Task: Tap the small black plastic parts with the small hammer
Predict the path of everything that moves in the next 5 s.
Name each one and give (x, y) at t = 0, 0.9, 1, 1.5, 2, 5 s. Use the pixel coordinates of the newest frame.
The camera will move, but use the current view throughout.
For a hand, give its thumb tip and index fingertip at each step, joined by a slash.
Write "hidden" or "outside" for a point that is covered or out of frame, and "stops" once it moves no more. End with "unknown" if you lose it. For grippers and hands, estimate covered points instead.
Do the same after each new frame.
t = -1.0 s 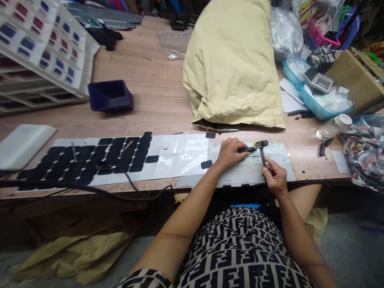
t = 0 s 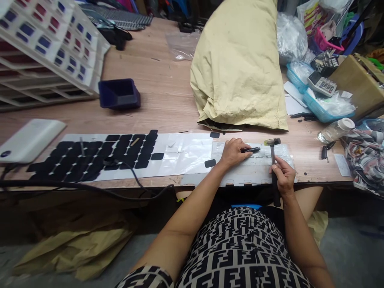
large yellow sack: (240, 70) (240, 70) (240, 70) (240, 70) (240, 69) (239, 59)

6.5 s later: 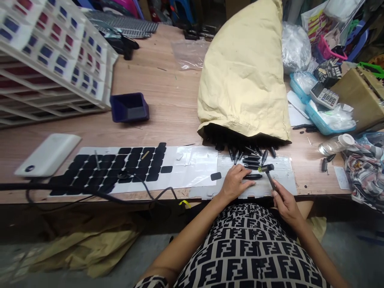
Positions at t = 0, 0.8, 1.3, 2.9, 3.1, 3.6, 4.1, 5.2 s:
small hammer: (272, 183) (267, 191) (281, 178) (287, 176) (288, 175) (287, 175) (274, 186) (285, 177)
small black plastic part: (236, 157) (236, 157) (236, 157) (236, 157) (236, 157) (228, 154) (253, 175) (255, 180)
left hand: (254, 181)/(252, 172) (252, 178)/(255, 175) (254, 179)/(255, 175) (267, 215)/(269, 212) (247, 171)/(248, 170) (233, 156)/(231, 153) (255, 180)/(255, 173) (258, 184)/(257, 181)
right hand: (275, 192)/(271, 178) (271, 200)/(268, 184) (281, 186)/(281, 173) (286, 180)/(286, 170) (286, 181)/(286, 170) (286, 181)/(286, 170) (273, 196)/(271, 182) (287, 182)/(286, 170)

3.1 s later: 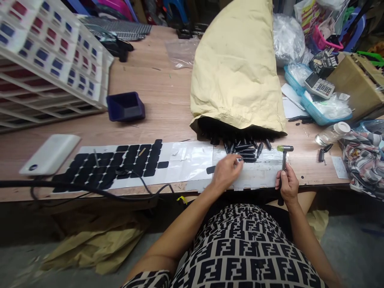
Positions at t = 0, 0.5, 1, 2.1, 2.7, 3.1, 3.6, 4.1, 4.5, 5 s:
small hammer: (284, 166) (284, 166) (270, 177) (281, 168) (285, 166) (285, 167) (272, 172) (257, 176) (262, 175) (284, 165)
small black plastic part: (232, 149) (222, 147) (249, 168) (251, 172) hidden hidden hidden hidden hidden hidden
small black plastic part: (248, 160) (248, 160) (248, 160) (248, 160) (248, 160) (248, 160) (247, 162) (246, 162) (247, 162) (260, 195)
left hand: (243, 163)/(244, 162) (228, 149)/(226, 146) (251, 172)/(251, 165) (254, 176)/(253, 173) (258, 198)/(256, 198) (248, 161)/(250, 157) (248, 164)/(247, 161) (247, 164)/(248, 161) (248, 164)/(248, 161) (258, 195)/(258, 190)
right hand: (282, 171)/(282, 161) (282, 171)/(282, 161) (270, 186)/(267, 173) (283, 172)/(283, 161) (284, 171)/(284, 161) (284, 171)/(284, 161) (272, 180)/(271, 168) (260, 182)/(256, 169) (265, 182)/(261, 169) (282, 168)/(284, 159)

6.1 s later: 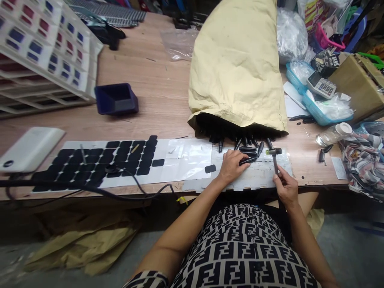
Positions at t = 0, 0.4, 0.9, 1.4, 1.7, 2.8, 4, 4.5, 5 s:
small hammer: (277, 170) (260, 175) (265, 173) (271, 168) (271, 168) (267, 169) (277, 164) stops
small black plastic part: (248, 160) (247, 160) (247, 160) (249, 162) (257, 199) hidden hidden hidden hidden
left hand: (249, 163)/(248, 159) (248, 163)/(249, 159) (249, 163)/(249, 159) (249, 164)/(249, 160) (254, 197)/(256, 193) (247, 159)/(247, 155) (249, 159)/(248, 156) (255, 200)/(256, 195) (247, 154)/(246, 152)
right hand: (274, 176)/(276, 164) (262, 182)/(258, 169) (266, 180)/(264, 168) (270, 176)/(270, 165) (271, 175)/(271, 165) (267, 177)/(267, 166) (275, 167)/(277, 157) stops

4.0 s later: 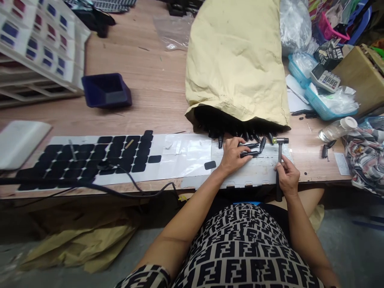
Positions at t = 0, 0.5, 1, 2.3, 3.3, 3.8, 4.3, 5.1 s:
small hammer: (280, 160) (280, 161) (278, 161) (276, 159) (281, 159) (280, 160) (265, 166) (277, 160)
small black plastic part: (263, 145) (263, 145) (263, 145) (263, 145) (264, 145) (251, 155) stops
left hand: (250, 155)/(250, 152) (257, 197)/(258, 192) (248, 150)/(247, 148) (248, 153)/(249, 151) (268, 149)/(261, 147) (252, 157)/(251, 154) stops
right hand: (278, 164)/(280, 154) (278, 164)/(279, 154) (277, 165)/(278, 155) (274, 164)/(275, 154) (279, 161)/(279, 152) (278, 162)/(278, 153) (266, 174)/(264, 161) (276, 166)/(277, 155)

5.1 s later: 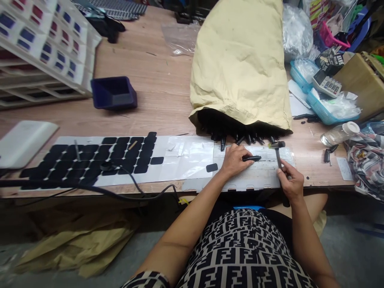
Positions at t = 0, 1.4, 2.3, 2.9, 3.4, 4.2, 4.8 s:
small hammer: (280, 164) (281, 164) (273, 175) (271, 179) (284, 164) stops
small black plastic part: hidden (239, 144) (256, 164) (256, 163) (256, 164) hidden hidden
left hand: (253, 161)/(252, 158) (240, 147)/(237, 146) (258, 168)/(256, 163) (258, 167)/(255, 165) (257, 167)/(255, 164) (260, 199)/(261, 197) (260, 180)/(259, 174)
right hand: (278, 169)/(279, 158) (280, 167)/(279, 157) (274, 181)/(274, 169) (271, 188)/(269, 175) (282, 169)/(283, 158) (282, 165)/(282, 156) (282, 165)/(282, 156)

